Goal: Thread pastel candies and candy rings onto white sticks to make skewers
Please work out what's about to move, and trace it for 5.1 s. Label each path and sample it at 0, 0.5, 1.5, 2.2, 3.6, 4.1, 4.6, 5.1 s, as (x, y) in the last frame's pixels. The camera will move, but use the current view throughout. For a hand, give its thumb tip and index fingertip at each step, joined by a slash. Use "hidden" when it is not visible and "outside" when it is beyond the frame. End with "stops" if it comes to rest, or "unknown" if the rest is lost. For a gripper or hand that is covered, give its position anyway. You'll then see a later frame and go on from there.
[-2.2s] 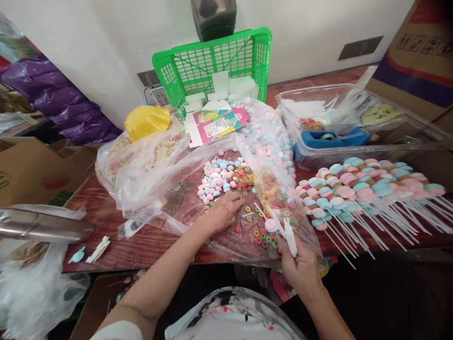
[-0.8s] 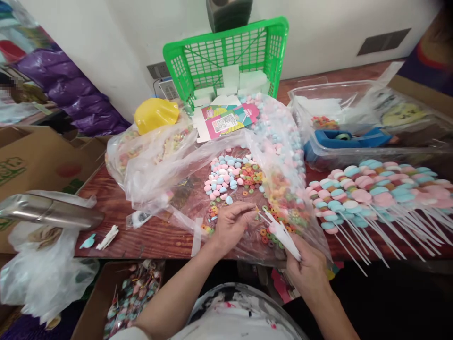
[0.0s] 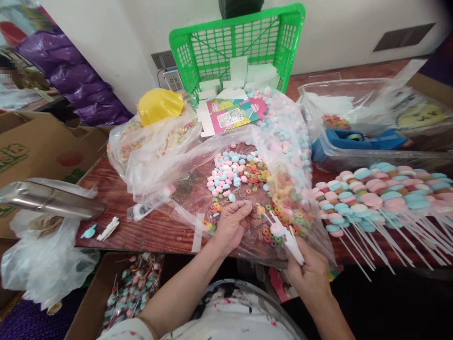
bunch of white sticks: (293, 246) (288, 245) (293, 243) (291, 246) (288, 245) (289, 245) (295, 242) (301, 240)
orange candy ring: (255, 207) (256, 208) (267, 204) hidden (272, 227) (271, 226) (273, 224) (274, 222)
left hand: (254, 206)/(254, 206) (254, 211)/(256, 207) (265, 205)/(266, 200) (271, 231)/(266, 225) (230, 199)/(235, 198) (247, 206)/(243, 205) (241, 210)/(244, 209) (239, 204)/(246, 197)

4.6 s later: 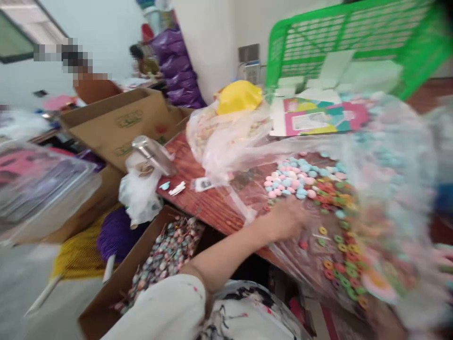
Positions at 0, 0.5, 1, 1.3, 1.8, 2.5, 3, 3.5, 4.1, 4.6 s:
bunch of white sticks: (375, 295) (384, 297) (355, 281) (349, 280) (348, 286) (408, 306) outside (426, 315) (400, 300) (375, 298)
candy skewer: (343, 260) (341, 256) (339, 254) (333, 254) (331, 257) (366, 265) (414, 278) (392, 271) (376, 264) (346, 260)
orange candy ring: (340, 256) (340, 254) (336, 251) (341, 253) (350, 256) (366, 262) (415, 280) (393, 276) (378, 269) (352, 269)
blue and pink pastel candy: hidden hidden (324, 218) (324, 219) (333, 228) (363, 236) (408, 265) (385, 260) (369, 254) (343, 257)
left hand: (298, 222)/(301, 223) (301, 215)/(313, 212) (329, 231)/(331, 216) (328, 229)/(329, 217) (327, 231)/(347, 232) (368, 253)/(386, 230) (335, 227)/(349, 230) (333, 236)/(335, 243) (350, 242)/(352, 246) (348, 240)/(346, 235)

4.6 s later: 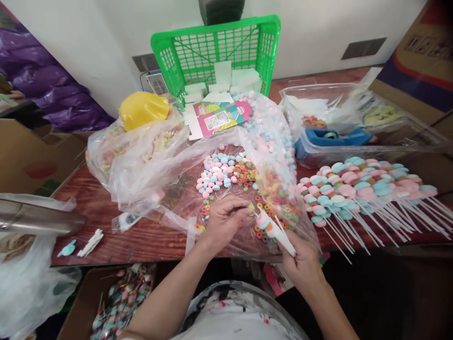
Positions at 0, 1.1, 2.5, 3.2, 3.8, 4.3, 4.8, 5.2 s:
bunch of white sticks: (283, 239) (283, 236) (277, 242) (266, 234) (356, 167) (308, 232) (262, 231) (247, 244)
candy skewer: (264, 223) (268, 218) (261, 222) (261, 215) (343, 174) hidden hidden hidden
green candy ring: (251, 207) (262, 209) (255, 214) hidden hidden hidden hidden hidden
left hand: (252, 210)/(251, 207) (228, 189)/(232, 189) (248, 216)/(258, 208) (264, 198)/(265, 201) (249, 222)/(253, 219) (229, 185)/(238, 185) (232, 192)/(235, 194) (206, 201)/(208, 203)
right hand: (283, 242)/(274, 237) (283, 238)/(275, 231) (282, 247)/(269, 237) (277, 245)/(263, 235) (387, 184)/(377, 186) (283, 223)/(277, 215) (255, 232)/(246, 226) (254, 239)/(239, 231)

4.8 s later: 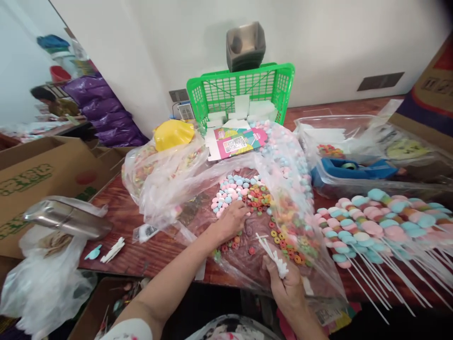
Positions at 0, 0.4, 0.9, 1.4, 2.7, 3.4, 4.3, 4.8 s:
bunch of white sticks: (277, 262) (261, 274) (275, 277) (292, 282) (286, 261) (285, 273) (287, 275) (292, 271)
blue and pink pastel candy: hidden hidden hidden hidden (240, 223) (243, 231) (249, 234) (261, 237)
left hand: (247, 215)/(250, 218) (221, 221)/(223, 223) (228, 215)/(229, 219) (237, 213)/(238, 214) (242, 224)/(243, 215) (247, 239)/(248, 232) (259, 239)/(257, 225) (259, 239)/(262, 232)
right hand: (269, 262)/(260, 254) (268, 270)/(253, 258) (267, 271)/(258, 257) (269, 262)/(260, 253) (275, 270)/(272, 280) (277, 280)/(271, 273) (284, 280)/(272, 267) (293, 275)/(283, 266)

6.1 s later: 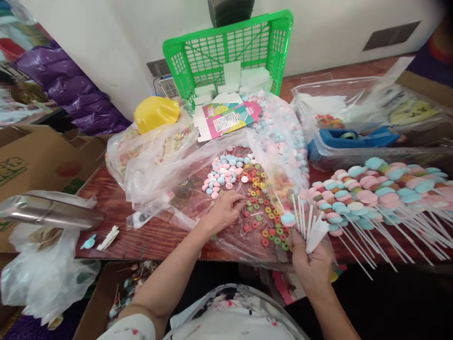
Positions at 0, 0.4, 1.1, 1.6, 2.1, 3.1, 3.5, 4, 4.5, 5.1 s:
bunch of white sticks: (311, 230) (306, 237) (305, 241) (311, 242) (287, 244) (297, 247) (298, 245) (287, 247) (284, 248) (285, 249)
blue and pink pastel candy: (288, 219) (285, 222) (286, 223) (290, 223) (272, 230) (275, 232) (279, 235) (275, 232) stops
left hand: (244, 203)/(247, 204) (245, 209)/(247, 212) (244, 210)/(249, 212) (251, 232)/(263, 228) (247, 212)/(244, 207) (268, 231)/(269, 224) (277, 230)/(279, 232) (232, 191)/(235, 196) (226, 189)/(230, 192) (234, 186)/(236, 190)
right hand: (294, 231)/(290, 245) (294, 237)/(288, 238) (297, 242)/(292, 229) (300, 242)/(295, 227) (289, 250)/(277, 239) (286, 249)/(279, 236) (289, 247)/(280, 239) (294, 249)/(283, 232) stops

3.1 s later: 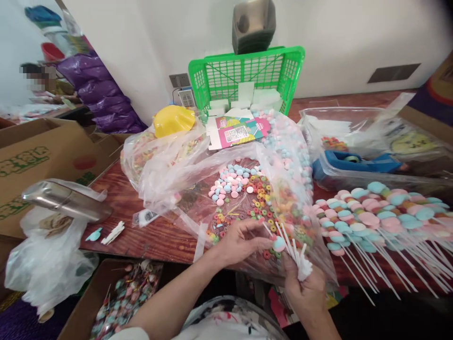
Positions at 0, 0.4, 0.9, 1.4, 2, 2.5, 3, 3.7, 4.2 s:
bunch of white sticks: (299, 261) (301, 260) (290, 259) (287, 260) (288, 262) (281, 254) (284, 255) (288, 256) (282, 257)
pink pastel candy: hidden hidden hidden hidden hidden (240, 201) (257, 220) (262, 224) (253, 222)
left hand: (273, 240)/(274, 234) (282, 240)/(283, 243) (238, 199)/(240, 205) (232, 197)/(235, 200) (240, 195)/(242, 199) (243, 206)/(247, 204) (263, 228)/(262, 215) (268, 235)/(264, 221) (256, 225)/(254, 216)
right hand: (289, 262)/(283, 249) (291, 260)/(284, 251) (297, 263)/(287, 244) (296, 266)/(285, 245) (295, 266)/(286, 245) (291, 264)/(279, 244) (295, 268)/(282, 246) (297, 267)/(285, 248) (294, 270)/(281, 250)

